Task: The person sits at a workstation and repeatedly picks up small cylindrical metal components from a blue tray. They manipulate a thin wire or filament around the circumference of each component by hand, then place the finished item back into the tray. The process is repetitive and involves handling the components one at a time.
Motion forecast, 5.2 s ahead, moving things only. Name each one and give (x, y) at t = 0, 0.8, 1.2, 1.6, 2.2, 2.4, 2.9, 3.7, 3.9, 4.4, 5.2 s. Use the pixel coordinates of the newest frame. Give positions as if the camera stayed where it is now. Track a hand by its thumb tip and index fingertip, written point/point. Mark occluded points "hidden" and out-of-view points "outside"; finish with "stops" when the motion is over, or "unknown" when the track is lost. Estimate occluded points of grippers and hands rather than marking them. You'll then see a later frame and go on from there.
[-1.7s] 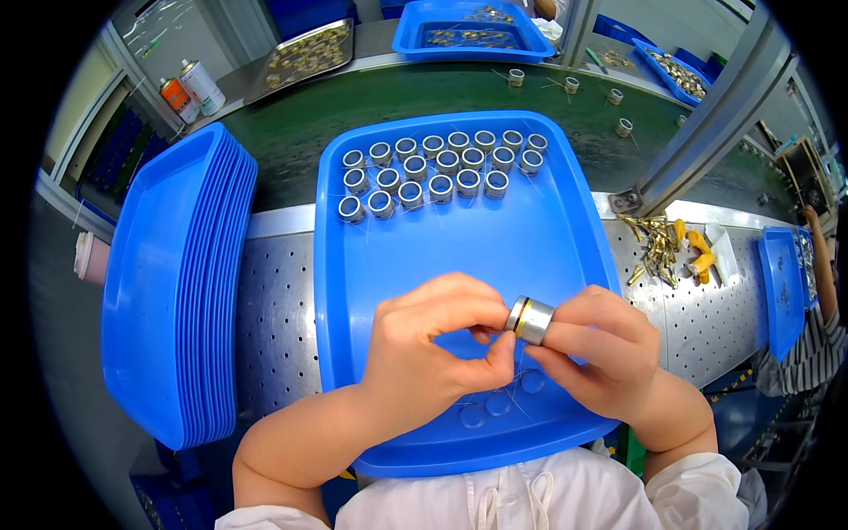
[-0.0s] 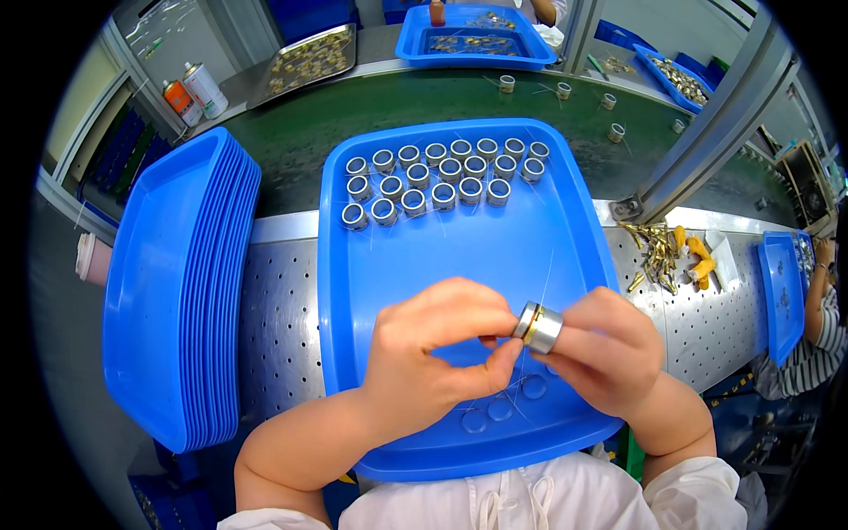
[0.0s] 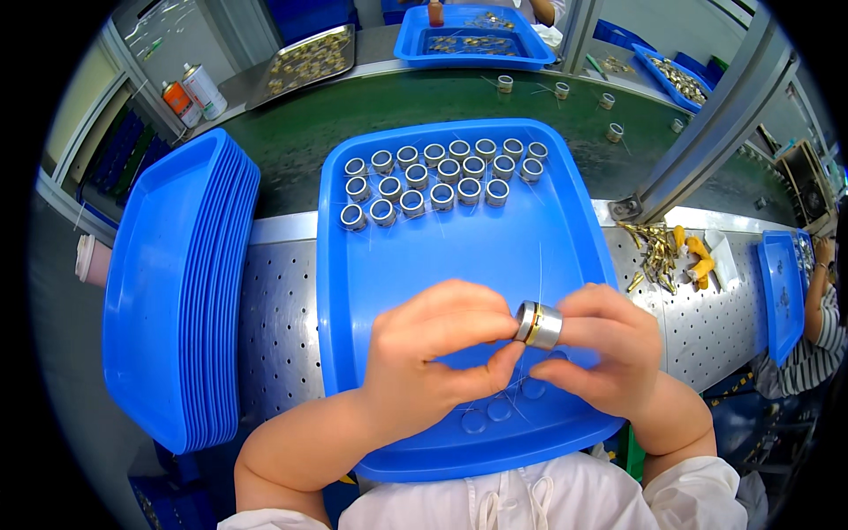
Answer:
metal cylinder with brass band and filament: (538, 325) (537, 352) (538, 363) (535, 363) (542, 336) (540, 335) (527, 338) (530, 328) stops
left hand: (506, 348)/(513, 327) (518, 393)/(529, 324) (516, 404)/(528, 334) (516, 404)/(522, 339) (510, 371)/(520, 332) (502, 364)/(516, 336) (496, 364)/(506, 341) (501, 350)/(509, 326) (503, 349)/(504, 327) stops
right hand: (541, 359)/(543, 335) (540, 379)/(545, 355) (537, 387)/(548, 362) (536, 387)/(544, 364) (540, 362)/(546, 340) (551, 361)/(547, 341) (543, 369)/(544, 345) (535, 355)/(539, 332) (535, 361)/(534, 339) (532, 356)/(540, 331) (534, 358)/(541, 332)

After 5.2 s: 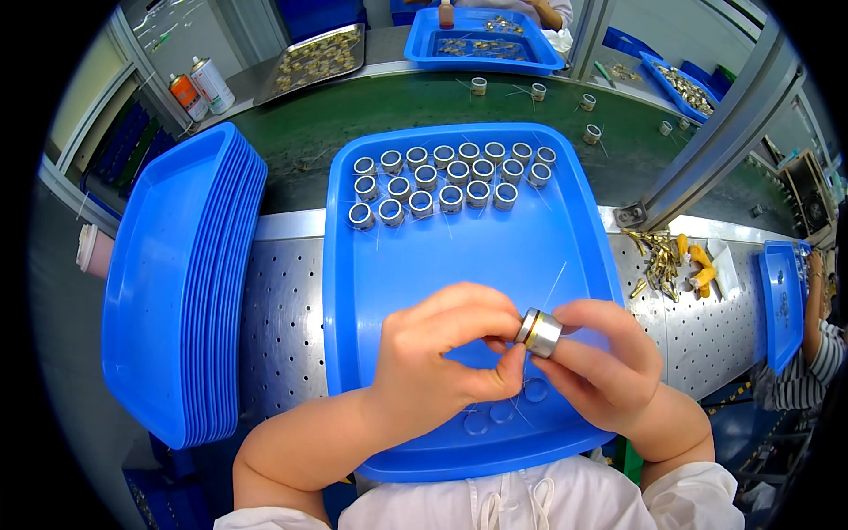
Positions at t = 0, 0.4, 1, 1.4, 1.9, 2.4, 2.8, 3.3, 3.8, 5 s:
metal cylinder with brass band and filament: (539, 333) (534, 336) (535, 334) (537, 335) (534, 342) (485, 353) (502, 376) (497, 398) (488, 432) (492, 437)
small metal cylinder: (478, 86) (478, 86) (478, 86) (478, 86) (478, 86) (478, 86) (412, 80) (497, 178) (506, 179) (506, 179)
left hand: (515, 348)/(514, 332) (504, 352)/(511, 335) (506, 350)/(508, 335) (510, 354)/(517, 330) (504, 358)/(505, 345) (466, 372)/(469, 358) (481, 395)/(487, 378) (475, 409)/(487, 398) (472, 441)/(477, 434) (470, 446)/(479, 437)
right hand: (539, 361)/(549, 336) (537, 366)/(544, 339) (535, 365)/(545, 339) (540, 364)/(543, 341) (560, 331)/(569, 307) (478, 92)/(480, 84) (467, 86)/(467, 80) (528, 190)/(519, 180) (528, 98)/(531, 93) (575, 133)/(575, 123)

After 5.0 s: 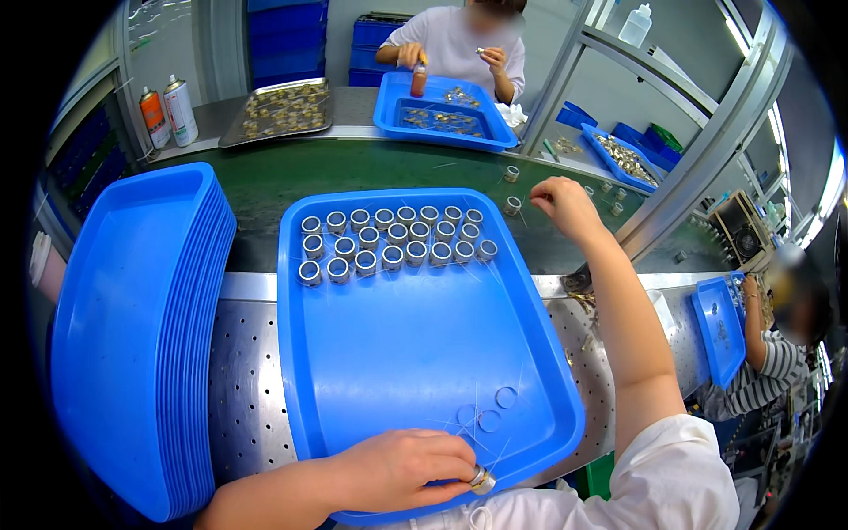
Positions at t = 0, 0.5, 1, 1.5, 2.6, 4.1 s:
small metal cylinder: (513, 205) (514, 201) (495, 276) stops
right hand: (528, 209)/(528, 199) (520, 207)/(522, 207) (494, 287)/(501, 282) (519, 184)/(519, 180) (496, 282)/(492, 266) (529, 194)/(529, 188)

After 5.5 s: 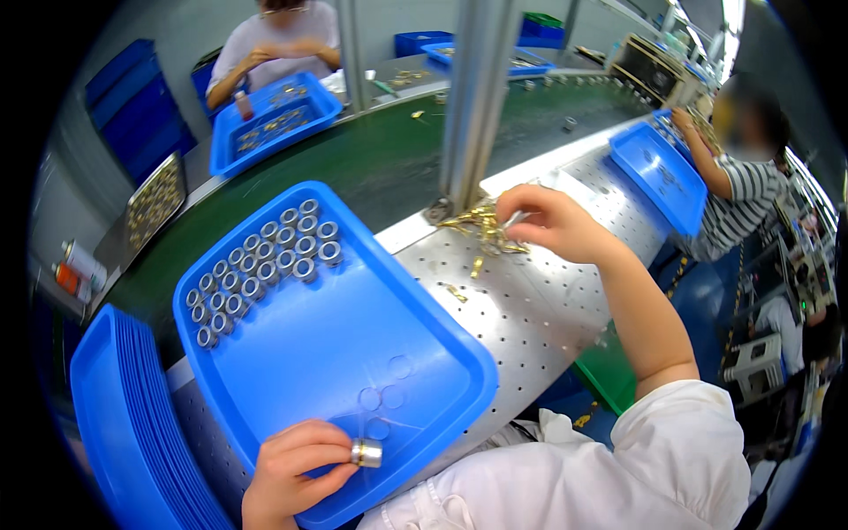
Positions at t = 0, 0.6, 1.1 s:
metal cylinder with brass band and filament: (367, 453) (361, 477) (429, 487)
small metal cylinder: (505, 232) (595, 336) hidden
left hand: (352, 467)/(350, 455) (347, 491)/(346, 476) (421, 506)/(417, 496)
right hand: (513, 224)/(510, 213) (594, 337)/(596, 330) (506, 127)/(495, 116)

